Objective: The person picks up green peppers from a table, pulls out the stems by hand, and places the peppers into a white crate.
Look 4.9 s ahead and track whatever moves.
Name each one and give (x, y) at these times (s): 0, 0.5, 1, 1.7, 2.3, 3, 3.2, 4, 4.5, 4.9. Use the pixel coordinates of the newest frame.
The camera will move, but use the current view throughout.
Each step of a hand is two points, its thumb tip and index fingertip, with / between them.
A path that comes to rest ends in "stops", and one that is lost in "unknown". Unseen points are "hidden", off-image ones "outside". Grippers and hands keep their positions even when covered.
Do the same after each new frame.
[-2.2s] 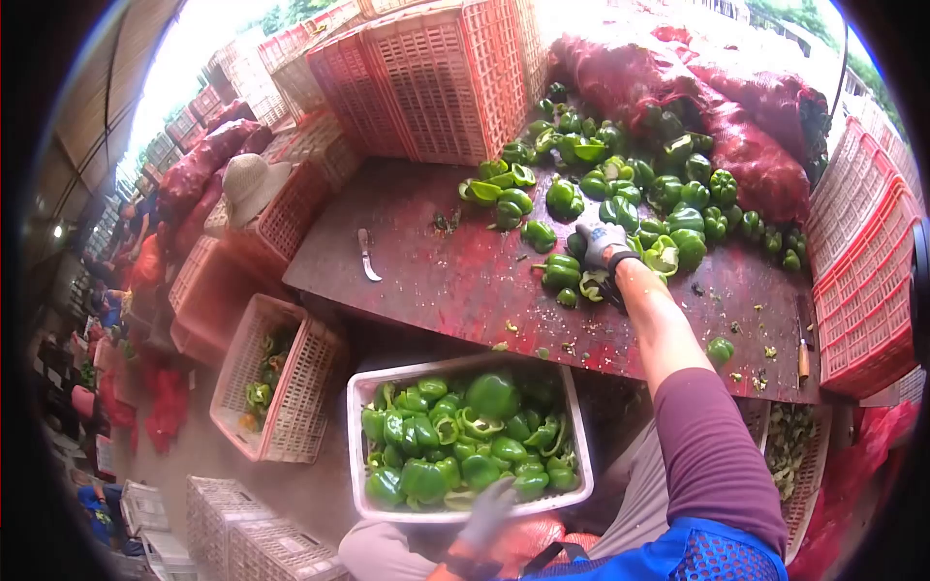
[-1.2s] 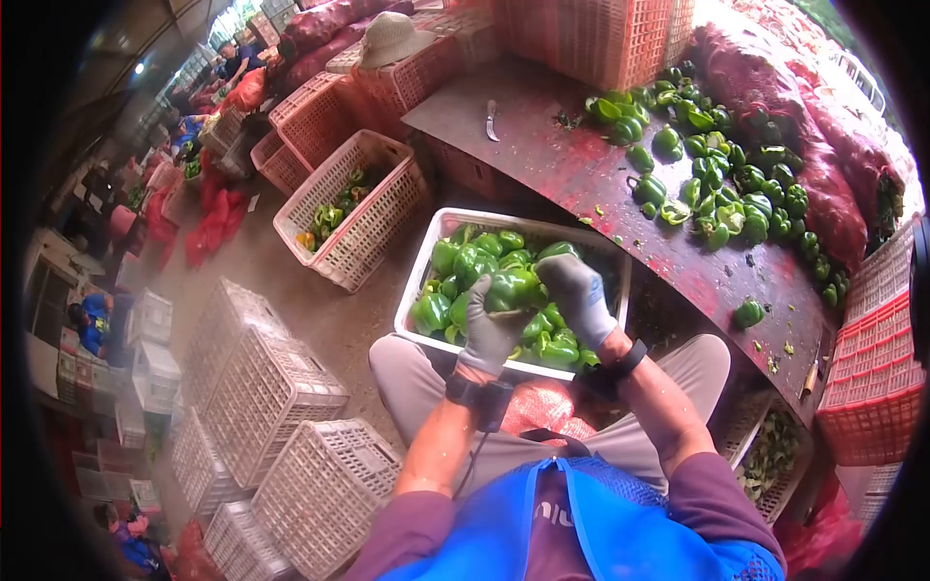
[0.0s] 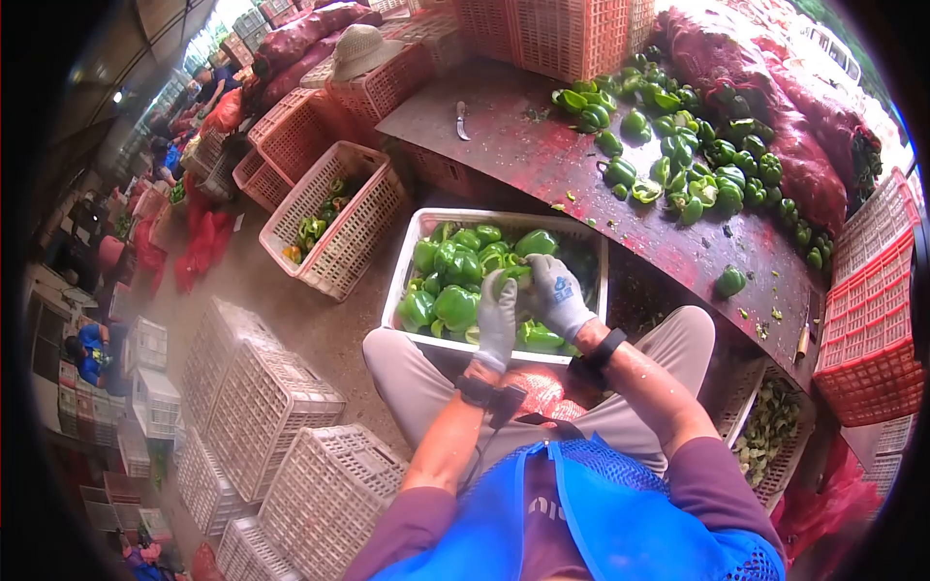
dark green pepper: (511, 279) (513, 286) (531, 297) hidden hidden hidden hidden hidden hidden hidden
small green pepper: (729, 282) (729, 282) (729, 282) (729, 282) (725, 276) (572, 253) (542, 272) (531, 292) stops
left hand: (514, 280)/(505, 268) (508, 299)/(516, 289) (528, 309)/(532, 295) (530, 293)/(527, 251) (549, 322)/(551, 283) (566, 241)/(575, 248) (543, 265)/(538, 268) (521, 275)/(536, 289) (526, 303)/(524, 304) (531, 299)/(536, 294)
right hand: (523, 286)/(529, 262) (523, 295)/(523, 269) (545, 290)/(532, 263) (793, 379)/(806, 361) (720, 266)/(729, 267) (571, 227)/(571, 232) (543, 242)/(542, 247) (535, 299)/(529, 283) (541, 273)/(536, 273) (533, 289)/(528, 286)

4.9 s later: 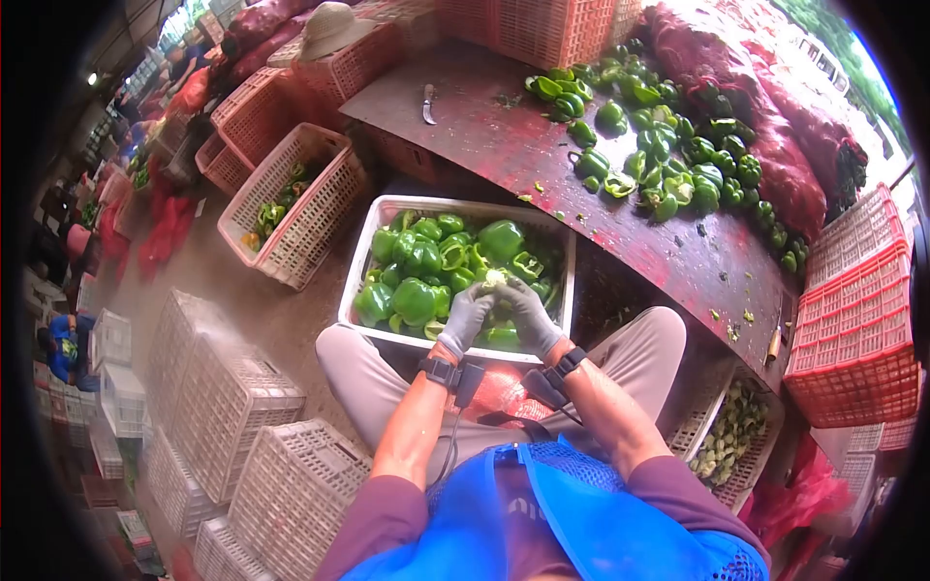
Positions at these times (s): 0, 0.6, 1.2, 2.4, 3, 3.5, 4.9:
split green pepper: (663, 208) (663, 208) (663, 208) (534, 233) (475, 290) (494, 305) hidden
left hand: (495, 296)/(500, 290) (506, 296)/(509, 287) (513, 284)/(506, 251) (501, 278)/(504, 265) (457, 278)/(474, 267) (482, 290)/(500, 293) (520, 324)/(524, 292)
right hand: (496, 287)/(491, 283) (510, 280)/(514, 280) (738, 348)/(752, 338) (542, 227)/(532, 218) (511, 299)/(503, 266) (505, 322)/(498, 305) (731, 327)/(736, 329)

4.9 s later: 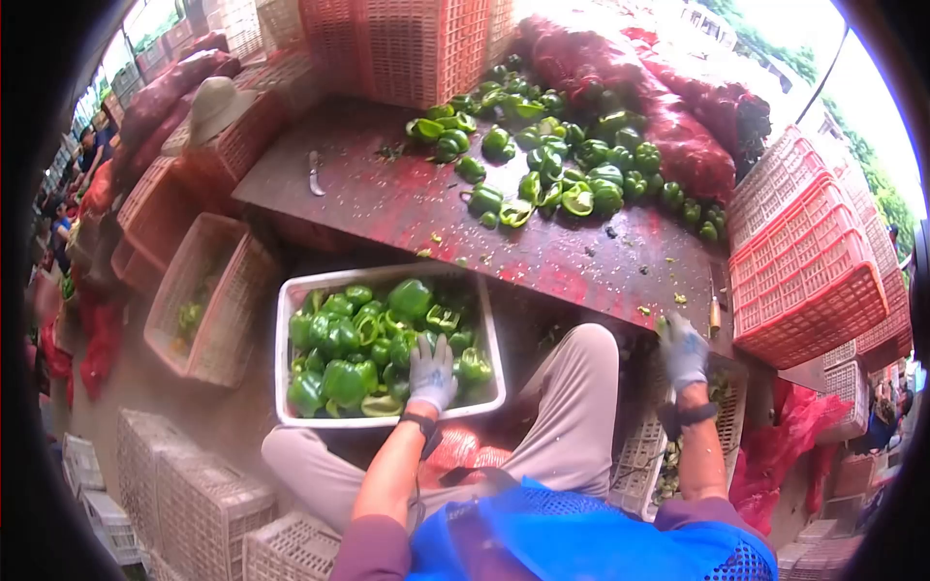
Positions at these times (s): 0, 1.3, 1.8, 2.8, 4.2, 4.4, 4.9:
cut green pepper piece: (530, 187) (539, 195) (486, 250) (429, 358) hidden hidden hidden
open green pepper half: (516, 212) (516, 212) (516, 212) (516, 212) (518, 216) (520, 211) (389, 300)
left hand: (452, 379)/(447, 346) (467, 339)/(446, 316) (459, 310)/(447, 300) (435, 388)/(439, 342) (461, 352)/(453, 316) (460, 350)/(452, 317) (382, 306)/(406, 298)
right hand: (663, 323)/(669, 323) (532, 199)/(534, 196) (481, 244)/(484, 234) (444, 361)/(442, 350) (525, 236)/(521, 212) (521, 214)/(519, 208) (420, 317)/(400, 301)

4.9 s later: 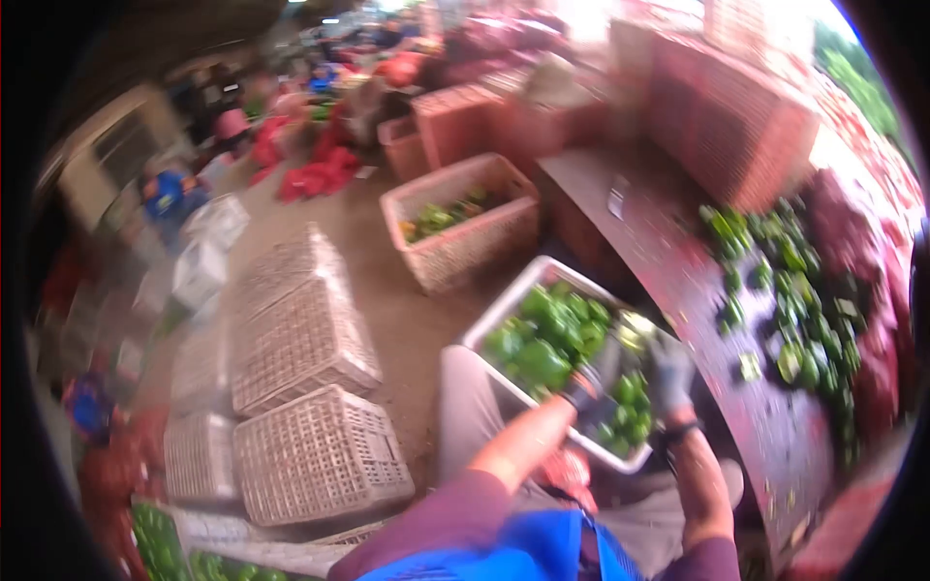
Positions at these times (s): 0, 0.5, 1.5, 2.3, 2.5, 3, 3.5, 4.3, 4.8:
open green pepper half: (634, 331) (630, 344) (616, 378) hidden hidden hidden hidden hidden hidden
small green pepper chunk: (748, 366) (748, 366) (748, 366) (752, 356) (759, 359) (675, 369) (652, 371) hidden hidden
left hand: (624, 332)/(640, 340) (616, 349)/(623, 341) (611, 358)/(622, 363) (600, 381)/(601, 349) (601, 382)/(599, 351) (638, 347)/(650, 346) (635, 363)/(637, 361) (629, 371)/(636, 347) (632, 372)/(636, 348)
right hand: (648, 360)/(646, 338) (617, 363)/(633, 339) (634, 380)/(626, 363) (745, 361)/(745, 360) (739, 362)/(740, 358) (653, 373)/(654, 360) (622, 381)/(622, 373) (765, 538)/(783, 530) (790, 357)/(793, 356)

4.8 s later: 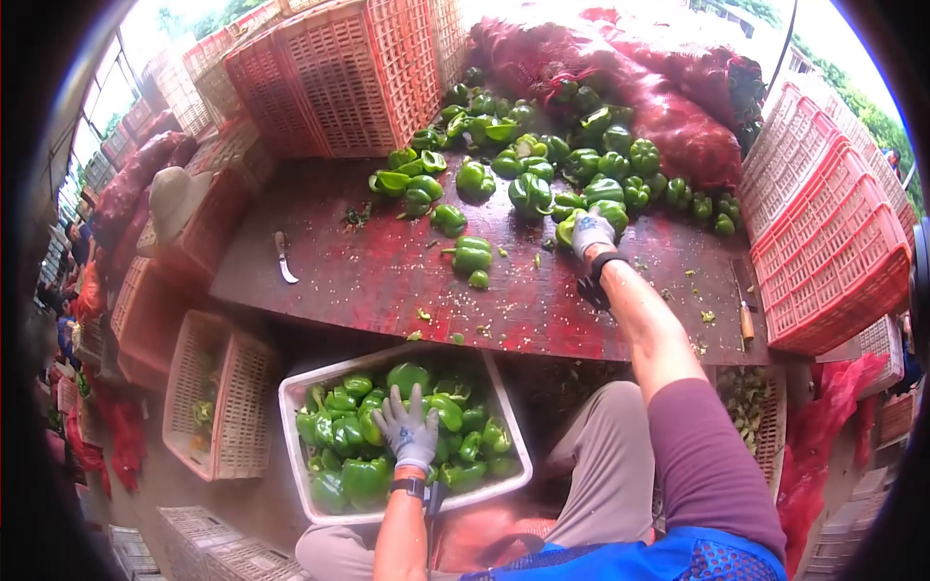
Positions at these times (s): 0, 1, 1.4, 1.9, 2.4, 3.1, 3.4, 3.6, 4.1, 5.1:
hollow cut green pepper: (573, 229) (477, 264) (399, 417) (411, 459) (435, 477) hidden hidden hidden hidden hidden
large split green pepper: (610, 216) (610, 216) (610, 216) (610, 216) (610, 216) (610, 216) (619, 227) (607, 234) (425, 399) (409, 459)
left hand: (435, 412)/(416, 388) (441, 424)/(408, 399) (402, 428)/(387, 406) (423, 460)/(399, 447) (417, 477)/(429, 457) (463, 400)/(446, 367) (468, 404)/(450, 371) (466, 403)/(448, 371) (397, 404)/(423, 380) (384, 467)/(399, 444)
right hand: (577, 225)/(580, 219) (492, 270)/(489, 238) (416, 435)/(387, 398) (424, 470)/(401, 443) (439, 473)/(420, 428) (714, 370)/(721, 344) (604, 227)/(638, 204) (598, 228)/(614, 207) (427, 393)/(415, 359) (399, 440)/(392, 422)

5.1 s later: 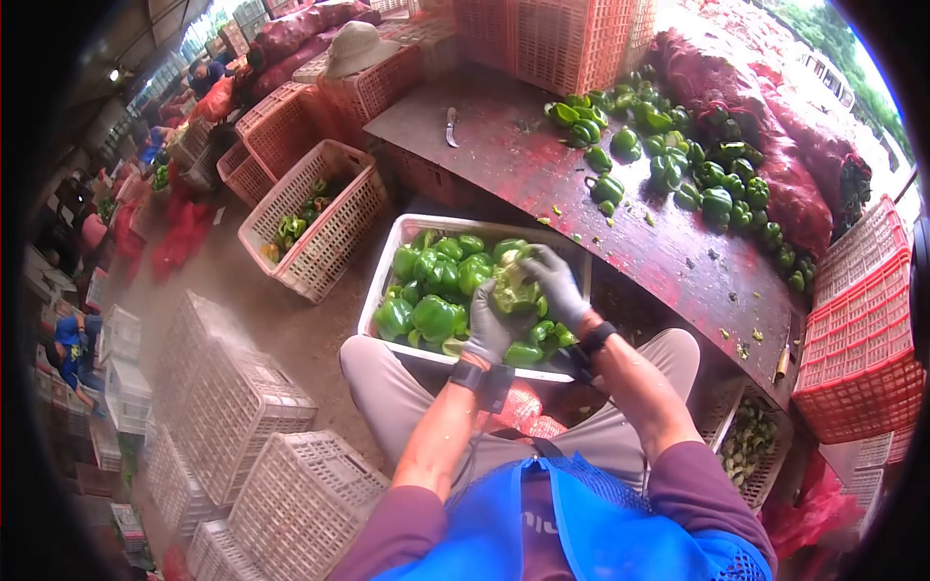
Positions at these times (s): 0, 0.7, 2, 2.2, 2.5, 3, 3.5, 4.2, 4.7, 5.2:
round green pepper: (716, 206) (716, 206) (667, 219) (583, 230) (543, 253) (540, 284) (549, 289) hidden hidden hidden
green pepper scrap: hidden hidden hidden hidden hidden hidden hidden (719, 223) (705, 204) (592, 259)
left hand: (492, 281)/(511, 272) (566, 286)/(557, 260) (570, 284)/(561, 262) (559, 227)/(592, 229) (522, 232)/(547, 228) (544, 277)/(554, 265) (557, 300)/(547, 276) (570, 361)/(580, 332) stops
right hand: (522, 259)/(518, 250) (748, 411)/(758, 403) (665, 231)/(674, 206) (593, 254)/(580, 226) (566, 251)/(570, 210) (551, 285)/(550, 270) (584, 276)/(584, 273) (762, 368)/(768, 363) (711, 216)/(710, 209) (612, 263)/(607, 250)

